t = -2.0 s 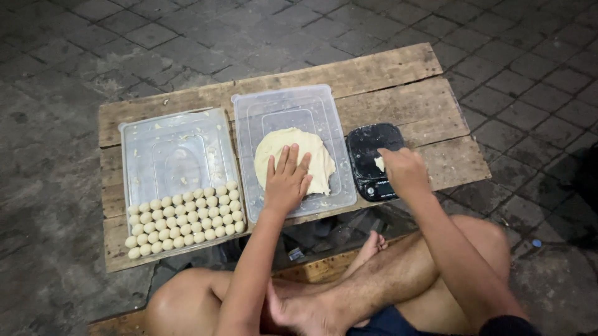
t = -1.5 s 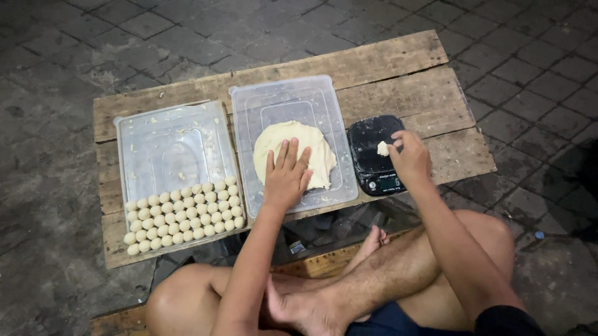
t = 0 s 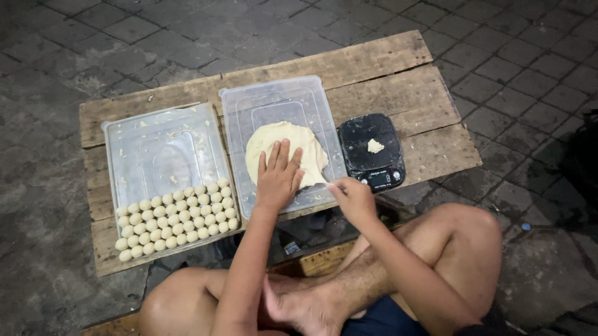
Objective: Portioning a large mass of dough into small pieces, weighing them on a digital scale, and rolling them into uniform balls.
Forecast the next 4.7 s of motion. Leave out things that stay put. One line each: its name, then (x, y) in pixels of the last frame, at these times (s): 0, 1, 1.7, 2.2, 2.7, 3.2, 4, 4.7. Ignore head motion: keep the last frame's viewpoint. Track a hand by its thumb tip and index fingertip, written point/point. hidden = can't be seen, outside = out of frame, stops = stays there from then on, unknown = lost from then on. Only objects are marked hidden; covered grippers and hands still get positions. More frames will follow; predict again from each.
left hand: (304, 171)/(301, 149) (303, 171)/(300, 148) (303, 171)/(300, 149) (303, 171)/(301, 149) (303, 171)/(300, 149) (304, 170)/(300, 148) (306, 170)/(301, 150) (343, 183)/(342, 181)
right hand: (330, 189)/(333, 187) (375, 145)/(383, 132) (314, 188)/(315, 170) (318, 186)/(319, 181) (336, 183)/(333, 178) (396, 149)/(388, 137) (380, 158)/(374, 151) (346, 178)/(342, 181)

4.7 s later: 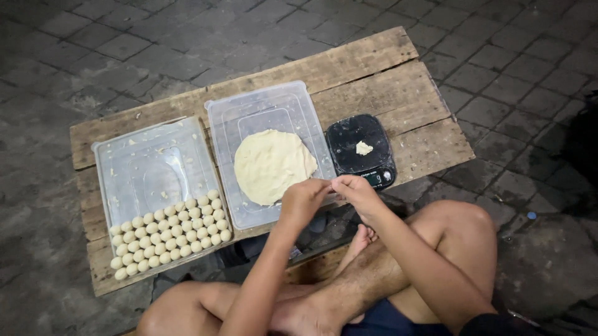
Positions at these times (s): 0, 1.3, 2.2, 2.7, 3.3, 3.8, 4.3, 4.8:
small pale dough piece: (363, 148) (363, 148) (363, 148) (360, 151) (359, 149) (372, 150) (295, 236) (304, 245)
left hand: (330, 189)/(329, 187) (269, 169)/(269, 171) (270, 168)/(268, 166) (273, 166)/(270, 167) (274, 170)/(270, 173) (261, 169)/(259, 165) (272, 206)/(298, 197) (280, 226)/(297, 194)
right hand: (334, 183)/(331, 186) (395, 140)/(396, 131) (377, 148)/(379, 136) (361, 157)/(361, 146) (359, 152)/(361, 144) (386, 147)/(378, 142) (295, 245)/(287, 225) (289, 263)/(278, 216)

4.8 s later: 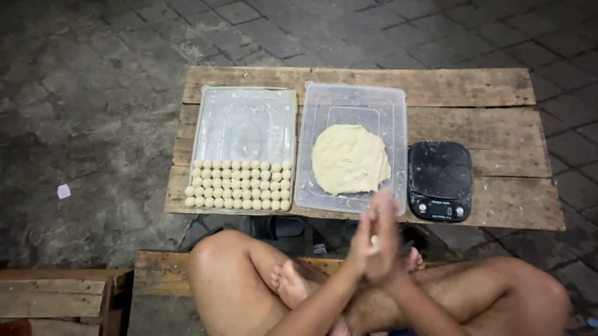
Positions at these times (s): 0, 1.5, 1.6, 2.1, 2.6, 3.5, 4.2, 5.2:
small pale dough piece: (375, 242) hidden hidden hidden (347, 216) (288, 157) hidden (291, 157)
left hand: (357, 216)/(376, 194) (357, 229)/(367, 226) (358, 254)/(363, 229) (362, 220)/(386, 215) (342, 202)/(351, 206) (280, 163)/(288, 143) (316, 165)/(320, 156) (361, 172)/(366, 151)
right hand: (361, 252)/(364, 205) (404, 216)/(377, 207) (391, 223)/(384, 201) (354, 267)/(354, 222) (419, 220)/(425, 192) (386, 210)/(393, 196) (370, 206)/(375, 196) (359, 188)/(362, 188)

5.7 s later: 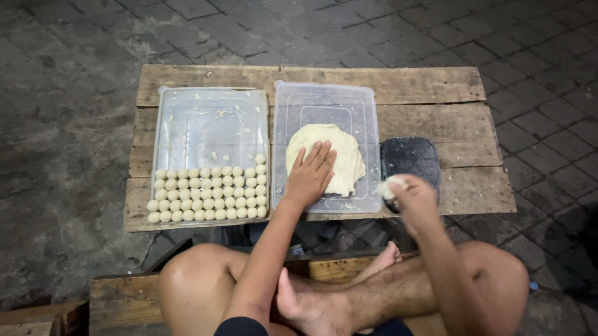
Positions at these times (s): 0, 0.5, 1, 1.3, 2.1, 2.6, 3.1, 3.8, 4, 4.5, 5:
small pale dough piece: (390, 187) (406, 176) (404, 171) (404, 171) (406, 171) hidden hidden hidden hidden hidden hidden
left hand: (334, 172)/(336, 151) (333, 174)/(336, 151) (334, 174)/(336, 152) (331, 168)/(333, 148) (355, 242)/(357, 227) (344, 214)/(361, 212) (334, 225)/(358, 206) (351, 266)/(357, 229) (360, 236)/(374, 227) (335, 244)/(358, 226) (345, 231)/(359, 222)
right hand: (391, 185)/(393, 177) (415, 175)/(418, 158) (424, 170)/(426, 164) (451, 170)/(451, 165) (400, 179)/(416, 169) (357, 231)/(358, 222) (330, 299)/(327, 245) (356, 238)/(374, 208) (357, 245)/(371, 206) (341, 288)/(350, 244) (342, 250)/(347, 217)

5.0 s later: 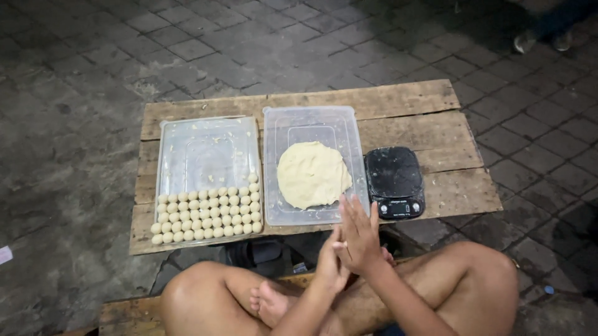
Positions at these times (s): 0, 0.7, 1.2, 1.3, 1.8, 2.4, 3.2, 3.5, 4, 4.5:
small pale dough piece: hidden (335, 254) (289, 214) (281, 207) hidden hidden (249, 175) stops
left hand: (336, 231)/(349, 223) (325, 254)/(326, 231) (315, 214)/(319, 217) (291, 200)/(291, 202) (251, 177)/(250, 168) (264, 187)/(266, 170) (322, 170)/(323, 153) (321, 169)/(323, 154) (317, 167)/(319, 150) (317, 167)/(318, 150)
right hand: (331, 246)/(333, 215) (343, 244)/(346, 214) (372, 214)/(369, 203) (364, 214)/(363, 205) (347, 217)/(347, 208) (341, 218)/(347, 204) (318, 196)/(317, 195) (321, 199)/(320, 196) (325, 207)/(324, 206) (386, 184)/(388, 172)

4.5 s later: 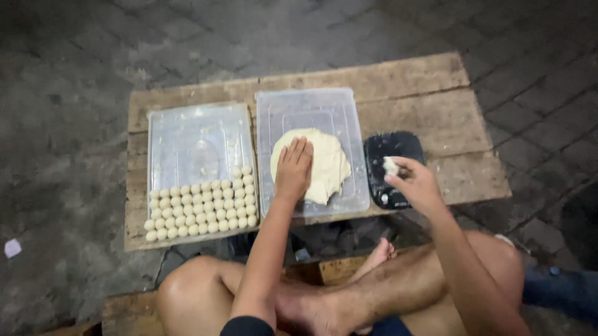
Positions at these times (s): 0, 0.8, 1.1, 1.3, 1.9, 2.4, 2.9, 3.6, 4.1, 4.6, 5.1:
small pale dough piece: (391, 166) (397, 168) (397, 168) (397, 168) (397, 168) (405, 161) (345, 223) hidden hidden hidden (339, 227)
left hand: (312, 159)/(312, 141) (312, 160)/(312, 143) (313, 163)/(312, 143) (315, 167)/(312, 145) (328, 171)/(313, 146) (378, 216)/(371, 199) (339, 209)/(349, 191) (360, 222)/(371, 209) (340, 244)/(350, 220) (350, 226)/(364, 211) (324, 212)/(340, 217)
right hand: (385, 177)/(388, 163) (414, 161)/(410, 155) (354, 200)/(353, 197) (326, 205)/(329, 197) (394, 173)/(408, 158) (405, 167)/(406, 160) (345, 222)/(351, 198) (359, 226)/(368, 184) (347, 222)/(359, 201) (357, 219)/(372, 188) (371, 222)/(375, 182)

